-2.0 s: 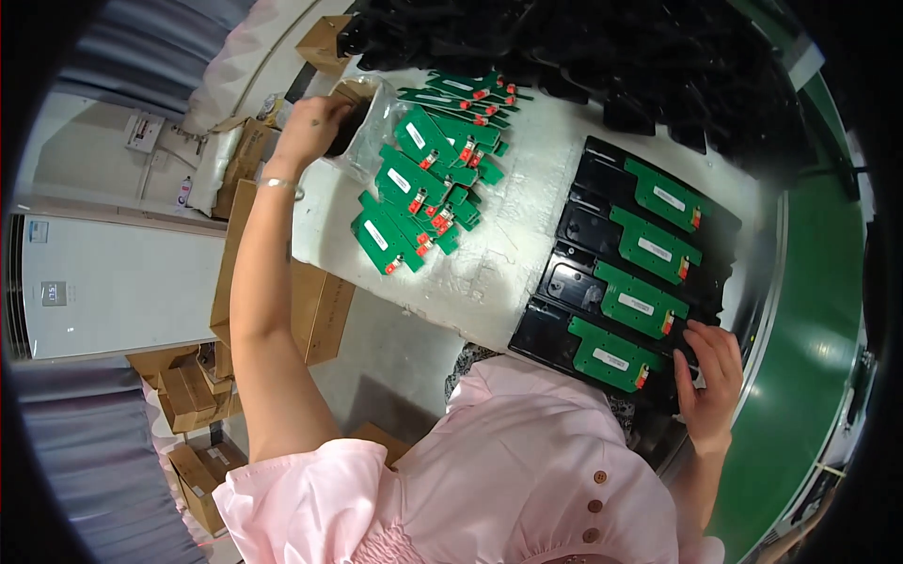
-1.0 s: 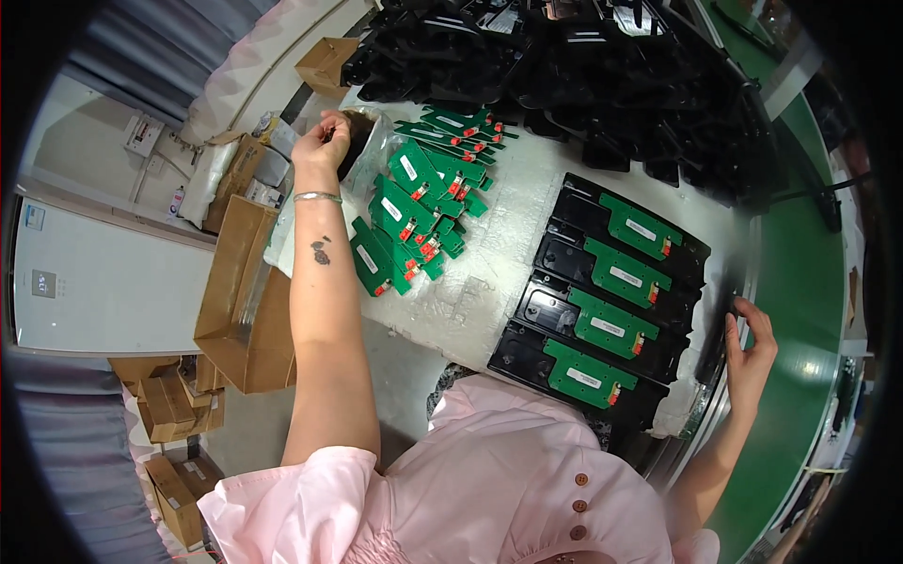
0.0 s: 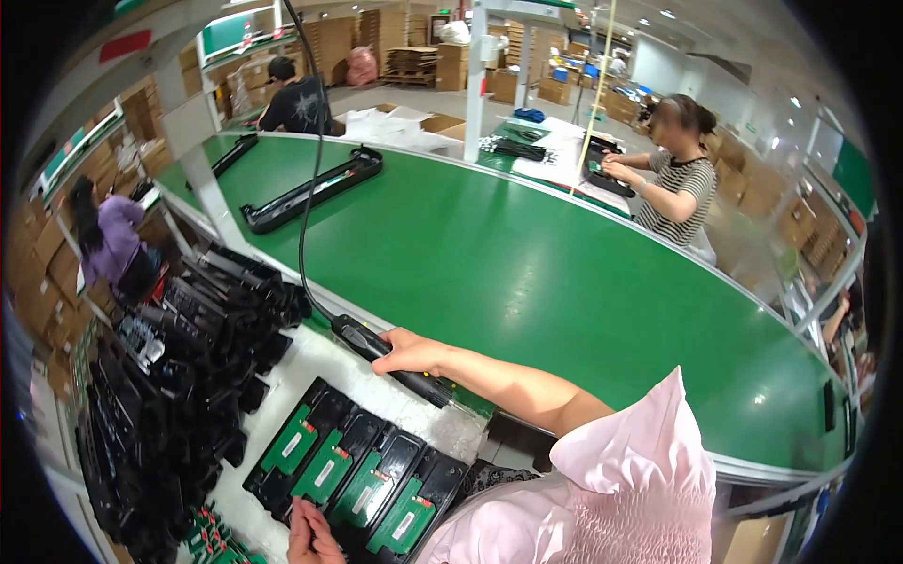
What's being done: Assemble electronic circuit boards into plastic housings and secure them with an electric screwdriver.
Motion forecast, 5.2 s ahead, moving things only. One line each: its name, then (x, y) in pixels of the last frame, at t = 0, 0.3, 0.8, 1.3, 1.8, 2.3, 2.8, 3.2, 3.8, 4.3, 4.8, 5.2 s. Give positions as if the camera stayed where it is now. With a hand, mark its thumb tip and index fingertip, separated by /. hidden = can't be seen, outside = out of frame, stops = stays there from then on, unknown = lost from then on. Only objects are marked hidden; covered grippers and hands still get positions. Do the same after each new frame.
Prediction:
black electric screwdriver: (391, 361) (402, 339) (380, 370) (456, 411) (334, 396) (209, 421) (207, 416) (369, 386) (211, 427) (198, 434) (305, 378) (316, 410)
handful of small black screws: (310, 533) (320, 510) (325, 499) (337, 505) (328, 496) (321, 498) (316, 499) (313, 499) (329, 490) hidden hidden hidden
left hand: (292, 525)/(293, 501) (305, 494)/(314, 492) (309, 478)/(313, 471) (315, 478)/(327, 473) (298, 480)/(325, 460) (300, 482)/(314, 476) (301, 482)/(304, 470) (291, 485)/(298, 475) (302, 475)/(323, 458) (305, 479)/(316, 468) (294, 481)/(300, 470) (286, 495)/(289, 479)
right hand: (375, 372)/(369, 357) (357, 380)/(340, 334) (333, 428)/(322, 390) (360, 511)/(328, 455) (268, 454)/(236, 422) (241, 376)/(235, 361) (234, 393)/(233, 388) (246, 467)/(210, 431) (226, 408)/(209, 394) (217, 414)/(211, 405) (225, 442)/(204, 407) (252, 464)/(239, 437)

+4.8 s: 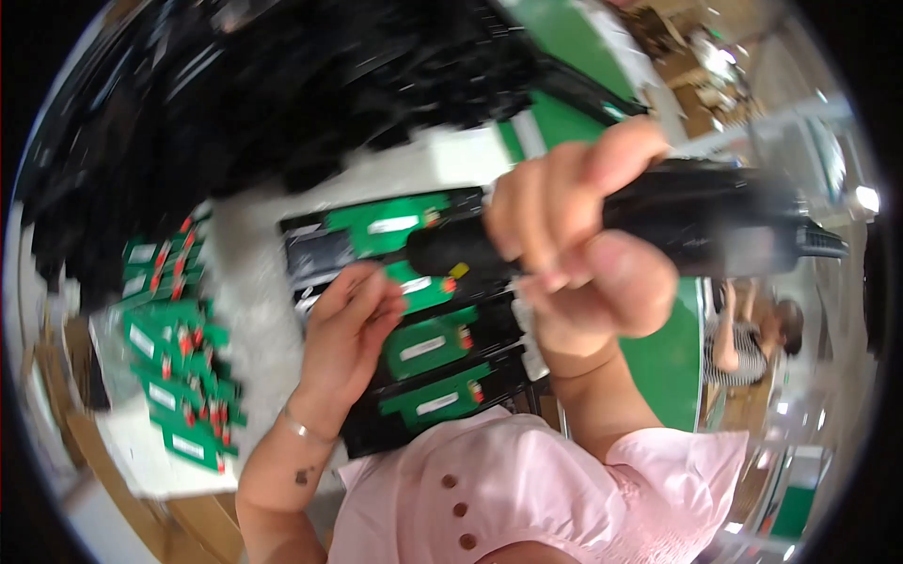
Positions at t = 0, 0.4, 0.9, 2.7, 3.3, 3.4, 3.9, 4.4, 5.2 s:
black electric screwdriver: (614, 226) (636, 261) (570, 308) (366, 81) (551, 201) (539, 208) (493, 215) (418, 113) (362, 108)
left hand: (377, 278)/(390, 267) (329, 278)/(349, 261) (314, 279)/(338, 269) (346, 285)/(357, 268) (291, 260)/(304, 252) (285, 261)/(290, 252) (338, 259)/(364, 253) (387, 283)/(412, 275) (391, 290)/(406, 274)
right hand: (619, 248)/(621, 158) (579, 301)/(580, 237) (516, 337)/(535, 289) (341, 134)/(356, 91) (516, 268)/(534, 227) (498, 283)/(520, 238) (420, 312)/(478, 210) (361, 133)/(356, 97) (301, 144)/(303, 116)

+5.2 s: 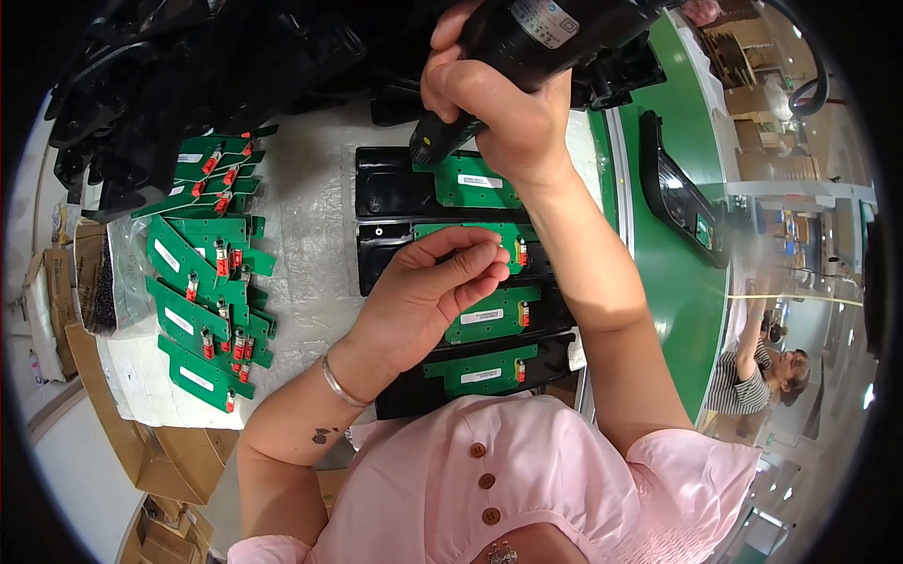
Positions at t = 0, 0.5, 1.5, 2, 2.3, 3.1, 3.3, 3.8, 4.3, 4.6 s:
black electric screwdriver: (515, 49) (441, 22) (690, 217) (654, 110) (626, 98) (732, 182) (701, 274) (689, 272) (717, 159) (704, 157)
handful of small black screws: hidden hidden hidden (463, 285) (460, 284) hidden hidden hidden (434, 280) (441, 287)
left hand: (475, 247)/(492, 234) (431, 236)/(443, 216) (389, 219)/(411, 190) (459, 244)/(476, 251) (460, 243)/(477, 240) (440, 245)/(456, 230) (395, 223)/(420, 231) (420, 220)/(441, 227) (433, 236)/(461, 249) (442, 243)/(457, 248)
right hand: (435, 63)/(441, 36) (393, 85)/(421, 31) (674, 328)/(696, 247) (619, 92)/(624, 73) (597, 81)/(604, 64) (683, 165)/(674, 116) (679, 304)/(684, 245) (672, 303)/(687, 273) (688, 159)/(695, 144) (676, 128)/(681, 123)

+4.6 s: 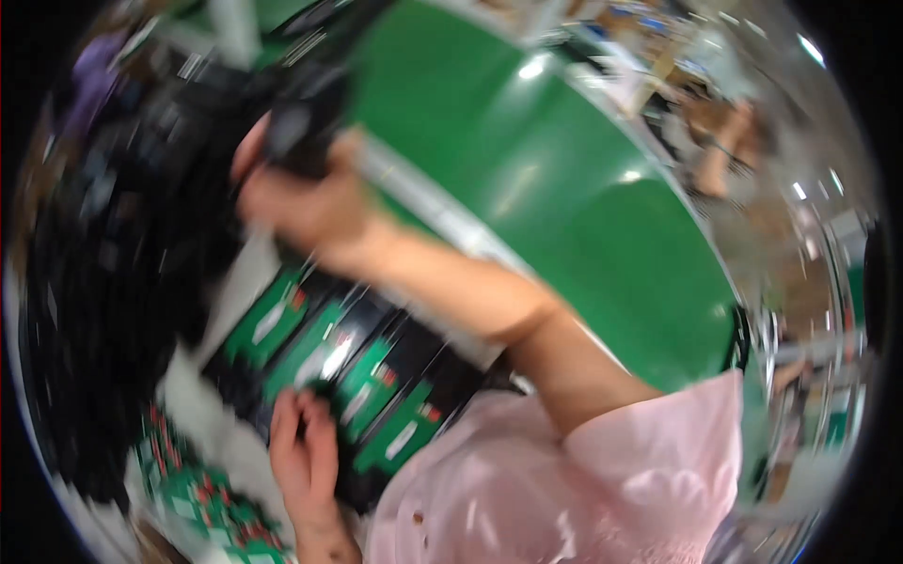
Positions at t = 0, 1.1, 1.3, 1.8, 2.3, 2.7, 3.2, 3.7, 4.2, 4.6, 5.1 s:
black electric screwdriver: (303, 148) (245, 232) (262, 194) (411, 388) (380, 370) (380, 356) (287, 215) (267, 224) (241, 238) (281, 486) (396, 319)
handful of small black screws: (302, 426) hidden hidden hidden hidden hidden (303, 411) hidden hidden hidden (323, 424)
left hand: (276, 400)/(287, 394) (283, 410)/(282, 394) (294, 408)/(293, 393) (271, 404)/(285, 396) (261, 395)/(274, 392) (254, 411)/(268, 410) (278, 390)/(299, 375) (291, 394)/(304, 374) (295, 397)/(301, 376) (287, 394)/(295, 379) (286, 400)/(312, 368)
right hand: (244, 189)/(245, 177) (208, 207)/(213, 210) (235, 214)/(227, 190) (344, 480)/(315, 435) (317, 446)/(297, 403) (314, 444)/(290, 391) (253, 249)/(238, 220) (238, 262)/(225, 234) (226, 284)/(219, 271) (316, 514)/(223, 422) (315, 381)/(310, 342)

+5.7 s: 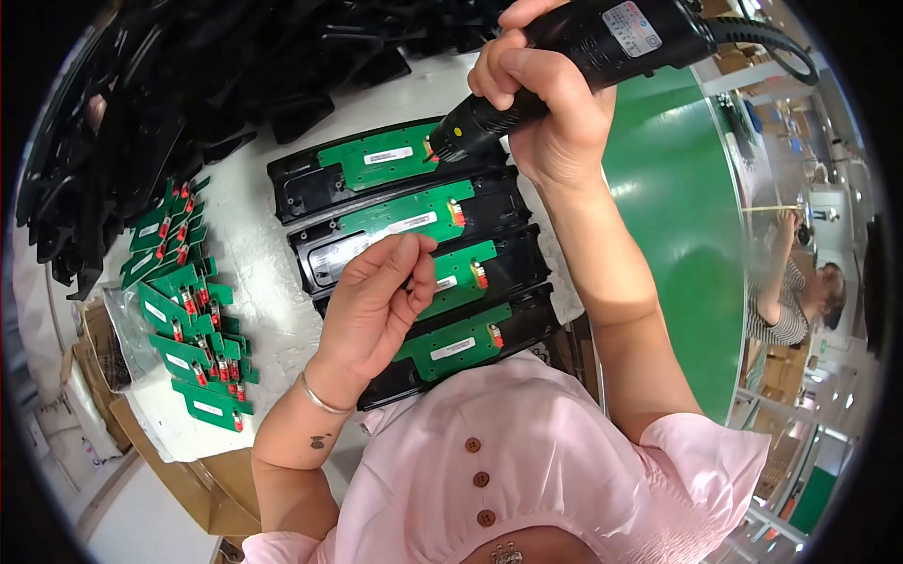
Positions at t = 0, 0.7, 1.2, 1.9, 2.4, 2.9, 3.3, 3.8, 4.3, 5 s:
black electric screwdriver: (571, 68) (514, 60) (482, 53) (569, 213) (455, 62) (332, 65) (448, 29) (625, 211) (563, 249) (582, 291)
handful of small black screws: (406, 285) hidden hidden hidden (431, 273) (389, 270) (360, 269) hidden hidden hidden
left hand: (402, 242)/(429, 246) (392, 234)/(410, 226) (382, 233)/(402, 226) (370, 223)/(394, 221) (407, 227)/(464, 227) (389, 238)/(414, 225) (334, 217)/(359, 207) (331, 215)/(350, 219) (360, 234)/(377, 234) (356, 238)/(385, 227)
right hand: (515, 52)/(518, 8) (464, 57)/(467, 16) (409, 73)/(420, 36) (668, 293)/(722, 198) (380, 80)/(394, 27) (309, 124)/(322, 66) (368, 102)/(392, 53) (553, 257)/(564, 179) (486, 274)/(494, 234) (507, 306)/(530, 264)

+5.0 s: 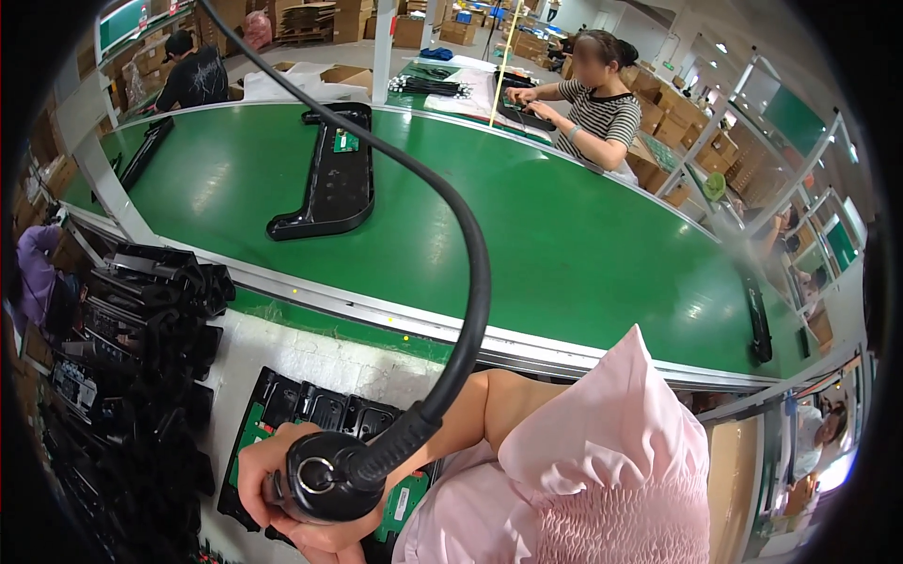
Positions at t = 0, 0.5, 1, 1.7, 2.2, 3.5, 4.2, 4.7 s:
black electric screwdriver: (325, 479) (316, 403) (270, 319) (266, 360) (288, 388) (264, 410) (245, 430) (247, 459)
left hand: (288, 512)/(291, 494) (292, 511)/(296, 486) (286, 506)/(293, 494) (280, 513)/(290, 510) (282, 513)/(286, 506) (272, 505)/(268, 491) (270, 496)/(271, 483) (270, 494)/(274, 482)
right hand: (291, 530)/(272, 514) (281, 461)/(257, 427) (229, 371)/(220, 337) (249, 424)/(237, 403) (276, 451)/(256, 423) (257, 419)/(224, 395) (244, 446)/(214, 429) (260, 476)/(227, 453)

